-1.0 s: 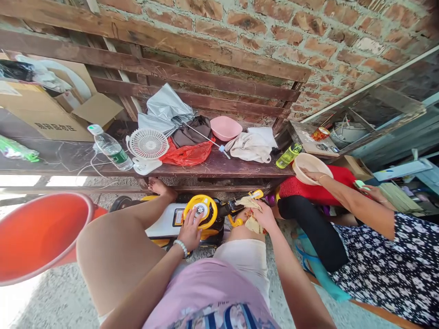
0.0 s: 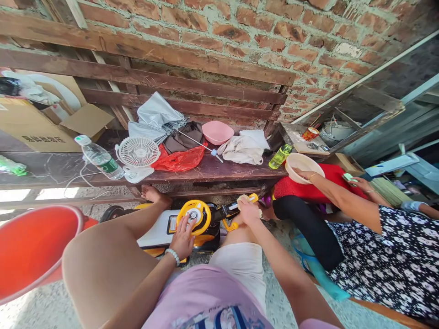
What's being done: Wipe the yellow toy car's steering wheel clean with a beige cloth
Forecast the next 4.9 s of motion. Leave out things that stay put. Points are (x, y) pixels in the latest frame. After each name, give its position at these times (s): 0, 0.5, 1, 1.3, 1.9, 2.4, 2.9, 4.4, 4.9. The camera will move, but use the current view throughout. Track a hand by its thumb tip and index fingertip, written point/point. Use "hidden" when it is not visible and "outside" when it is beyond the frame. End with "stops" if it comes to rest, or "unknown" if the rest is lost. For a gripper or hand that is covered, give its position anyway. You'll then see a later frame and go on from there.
beige cloth: (251, 209) (249, 205) (247, 215) (253, 200) (252, 213) (255, 202) (251, 209) hidden (244, 229)
right hand: (242, 209)/(237, 202) (249, 205)/(248, 197) (248, 207)/(245, 198) (253, 201)/(252, 193) (248, 208)/(245, 204) (252, 199)/(248, 193) (248, 208)/(245, 203) unknown

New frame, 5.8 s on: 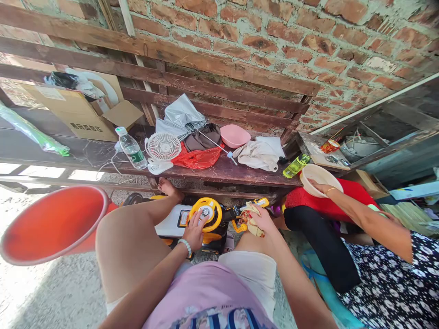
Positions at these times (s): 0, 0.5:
right hand: (253, 212)/(247, 204) (244, 217)/(239, 213)

